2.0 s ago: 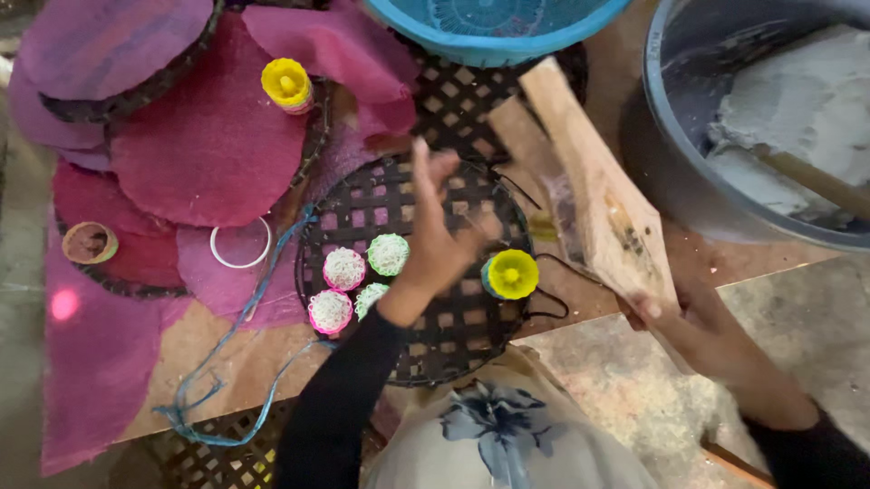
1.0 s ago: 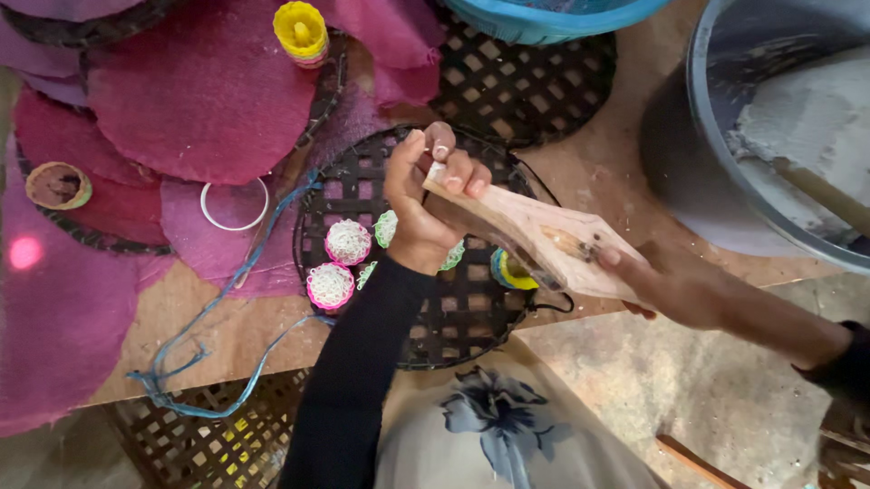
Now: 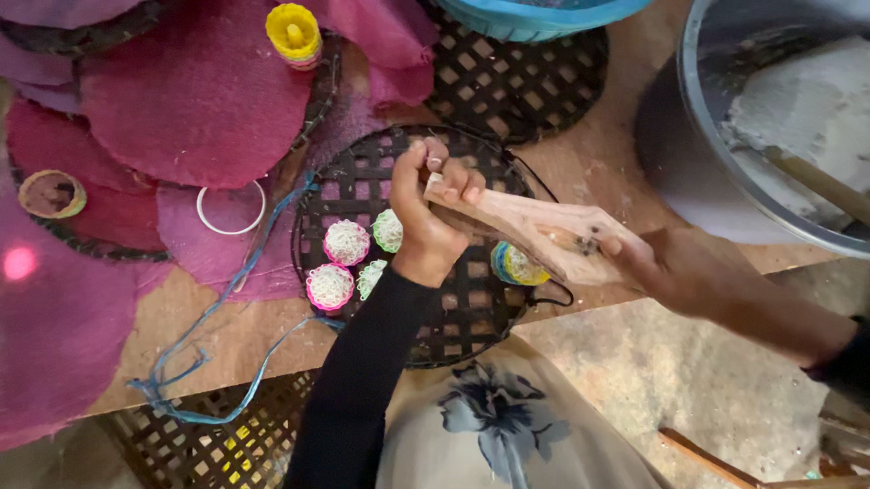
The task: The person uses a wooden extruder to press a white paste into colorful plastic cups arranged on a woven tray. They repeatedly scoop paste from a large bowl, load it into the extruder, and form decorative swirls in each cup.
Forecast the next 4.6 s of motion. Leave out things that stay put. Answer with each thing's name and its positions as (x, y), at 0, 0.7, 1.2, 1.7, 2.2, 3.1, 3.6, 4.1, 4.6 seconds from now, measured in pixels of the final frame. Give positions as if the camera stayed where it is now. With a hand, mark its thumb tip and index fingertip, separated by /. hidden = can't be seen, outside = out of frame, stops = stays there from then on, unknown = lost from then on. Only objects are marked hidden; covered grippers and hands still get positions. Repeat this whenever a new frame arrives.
wooden extruder plunger half: (557, 238) (574, 236) (594, 191) (444, 215) (567, 229) (553, 217) (546, 174) (598, 174) (559, 194)
wooden extruder barrel half: (523, 251) (538, 246) (545, 188) (512, 232) (464, 299) (472, 356) (552, 307) (636, 298) (610, 309)
wooden-handled paste knife: (816, 181) (816, 181) (816, 181) (816, 181) (816, 181) (816, 181) (731, 154) (777, 121) (753, 172)
left hand: (416, 140)/(430, 166) (521, 240)/(535, 237) (489, 244)/(493, 235) (509, 240)/(520, 194) (471, 240)/(479, 205) (493, 316)/(495, 294) (515, 227)/(495, 219) (604, 243)/(605, 221) (572, 238)/(561, 221)
right hand: (608, 245)/(635, 281) (643, 252)/(647, 284) (661, 216)/(652, 252) (535, 244)/(577, 204) (563, 106)/(608, 26) (722, 158)/(712, 155) (737, 189)/(727, 162) (760, 135)/(765, 135) (767, 188)/(754, 192)

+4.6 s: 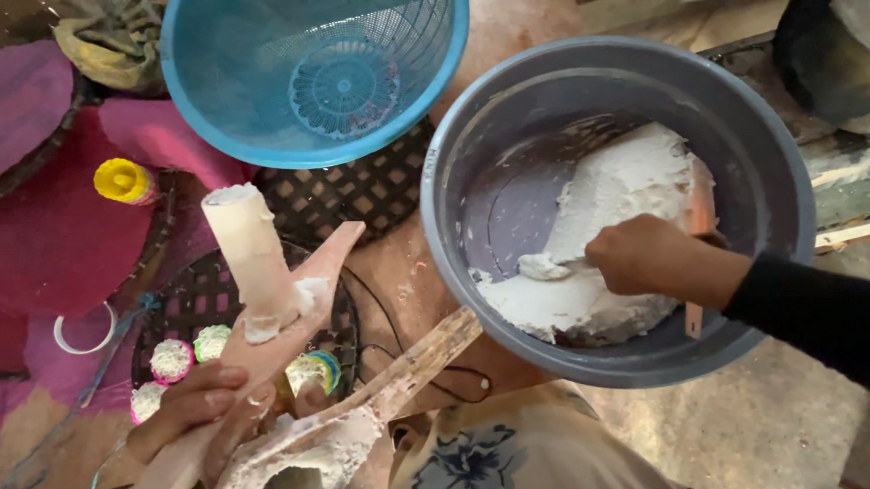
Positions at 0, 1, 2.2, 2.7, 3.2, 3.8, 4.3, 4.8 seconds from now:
wooden extruder plunger half: (272, 340) (256, 291) (295, 232) (256, 224) (255, 216) (222, 225) (227, 204) (312, 405)
wooden extruder barrel half: (313, 455) (304, 380) (345, 296) (320, 275) (318, 264) (284, 249) (194, 256) (184, 371)
wooden-handled paste knife: (598, 255) (537, 269) (414, 321) (457, 318) (438, 331) (395, 328) (568, 248) (622, 270)
left hand: (304, 375)/(247, 376) (337, 348)/(289, 342) (352, 251)/(324, 235) (333, 232)/(306, 221) (261, 229)/(281, 218) (244, 227)/(272, 210) (172, 223)/(186, 200) (255, 331)/(291, 283)
right hand: (622, 269)/(617, 270) (563, 279)/(554, 275) (463, 360)/(441, 308) (545, 396)/(521, 341) (531, 415)/(487, 352) (443, 366)/(443, 343) (623, 325)/(619, 296) (297, 451)/(276, 418)

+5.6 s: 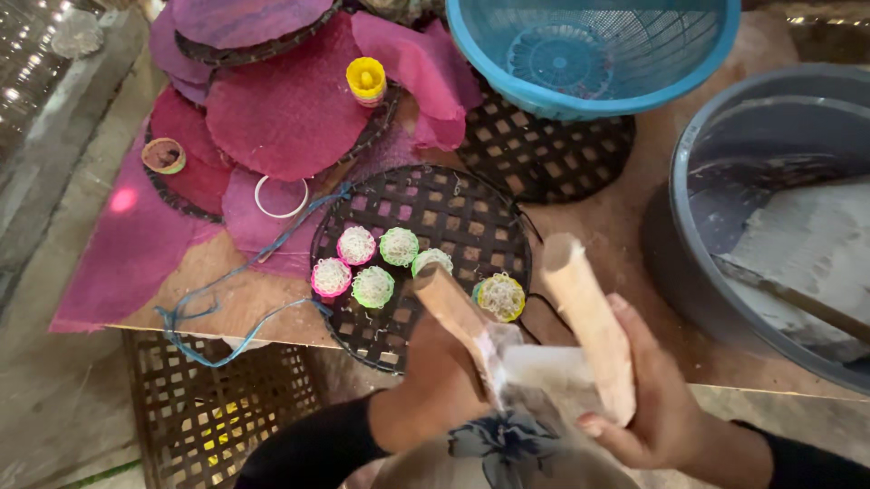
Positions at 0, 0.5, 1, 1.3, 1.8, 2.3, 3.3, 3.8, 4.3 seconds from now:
wooden extruder plunger half: (595, 333) (527, 313) (589, 259) (567, 286) (571, 297) (610, 308) (535, 293) (240, 303) (220, 314)
wooden extruder barrel half: (489, 353) (476, 313) (545, 273) (531, 302) (529, 307) (559, 314) (477, 295) (280, 339) (252, 350)
left hand: (511, 367)/(510, 348) (524, 349)/(516, 286) (410, 146)/(476, 127) (427, 185)/(444, 197) (425, 191)/(444, 206) (521, 258)/(530, 221) (482, 317)/(462, 256) (328, 319)/(340, 304) (294, 328)/(299, 308)
right hand: (585, 421)/(623, 306) (580, 379)/(540, 360) (650, 288)/(637, 343) (631, 312)/(622, 339) (622, 328)/(650, 373) (672, 347)/(672, 336) (591, 337)/(564, 337) (505, 338)/(535, 267) (504, 327)/(535, 256)

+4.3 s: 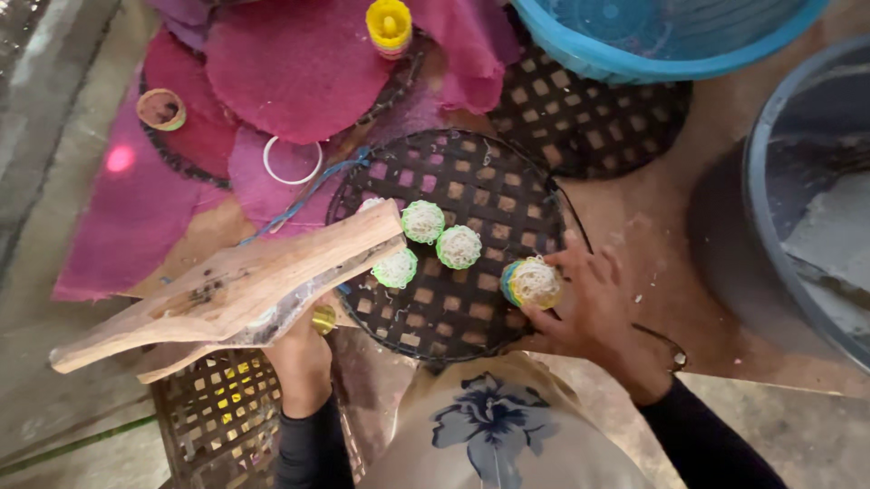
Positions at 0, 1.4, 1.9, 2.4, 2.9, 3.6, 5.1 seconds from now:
wooden extruder plunger half: (231, 288) (518, 258) (607, 265) (581, 283) (595, 282) (589, 286) (646, 273)
wooden extruder barrel half: (265, 326) (463, 283) (566, 283) (541, 291) (555, 296) (549, 297) (599, 264)
yellow plastic cup: (534, 284) hidden (397, 179) stops
left hand: (308, 304)/(314, 283) (516, 291)/(500, 222) (424, 160)/(482, 184) (436, 190)/(452, 213) (451, 185)/(467, 208) (446, 185)/(465, 206) (529, 294)/(541, 278)
right hand: (530, 310)/(569, 237) (603, 312)/(584, 299) (678, 291)/(672, 345) (640, 301)/(654, 328) (650, 304)/(679, 357) (638, 311)/(677, 361) (685, 320)/(657, 348)

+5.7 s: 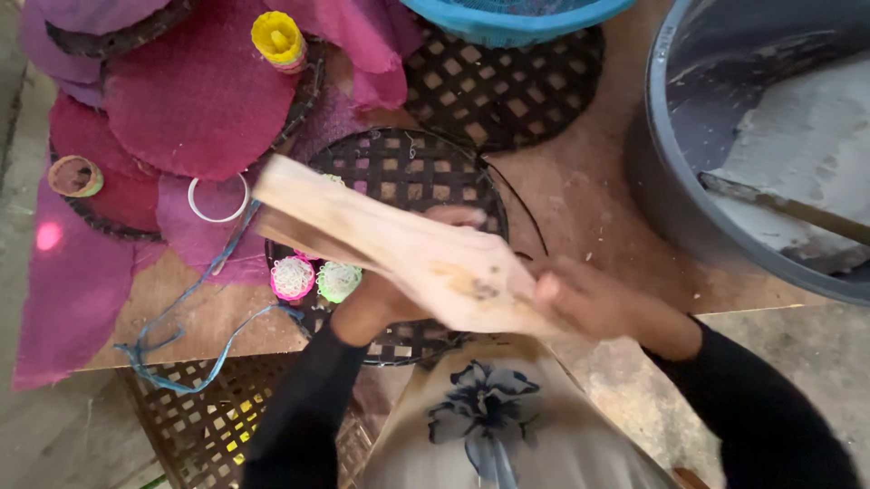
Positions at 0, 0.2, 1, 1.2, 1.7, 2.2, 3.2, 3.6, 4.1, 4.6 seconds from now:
wooden extruder plunger half: (435, 265) (304, 290) (236, 321) (236, 313) (237, 313) (220, 321) (174, 487) (214, 430) (365, 338) (556, 319)
wooden extruder barrel half: (381, 272) (277, 339) (203, 376) (224, 364) (227, 361) (217, 368) outside (215, 486) (279, 372) (478, 354)
green plastic cup: (479, 276) (479, 276) (479, 276) (479, 276) (479, 276) (479, 272) (382, 183) (367, 185) stops
left hand: (474, 284)/(471, 251) (368, 276)/(362, 262) (298, 330)/(304, 311) (302, 321)/(297, 304) (296, 316)/(288, 306) (292, 329)/(298, 316) (245, 442)/(248, 437) (271, 407)/(255, 397) (422, 317)/(415, 299) (481, 337)/(480, 305)
right hand: (531, 279)/(510, 298) (523, 263)/(502, 242) (509, 275)/(512, 267) (514, 275)/(507, 268) (503, 266)/(510, 263) (486, 312)/(501, 231) (400, 203)/(367, 126) (400, 192)/(365, 123) (438, 234)/(481, 224) (521, 307)/(534, 272)

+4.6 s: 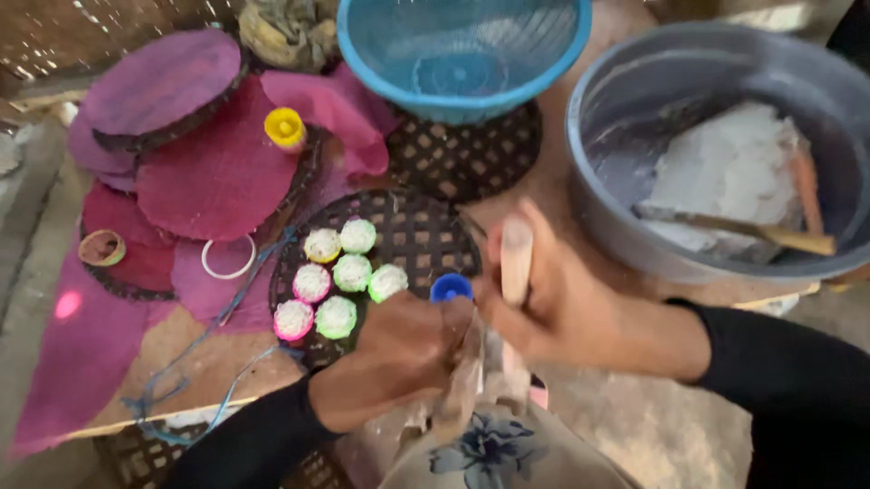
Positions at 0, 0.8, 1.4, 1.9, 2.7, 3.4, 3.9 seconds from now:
wooden extruder plunger half: (515, 306) (429, 200) (399, 257) (401, 282) (363, 287) (455, 178) (468, 178)
wooden extruder barrel half: (462, 367) (417, 315) (421, 348) (431, 371) (374, 380) (504, 228) (504, 235)
wooden-handled paste knife: (741, 228) (673, 223) (752, 150) (731, 128) (711, 197) (707, 245) (558, 245)
left hand: (464, 352)/(459, 321) (396, 278)/(407, 238) (329, 315)/(341, 323) (343, 329)/(356, 337) (298, 336)/(310, 321) (502, 180)/(461, 188) (509, 203)/(506, 181)
right hand: (487, 301)/(492, 268) (661, 229)/(686, 218) (756, 148)/(776, 146) (742, 122)/(724, 124) (737, 192)/(723, 195) (771, 269)/(757, 236) (600, 276)/(581, 234)

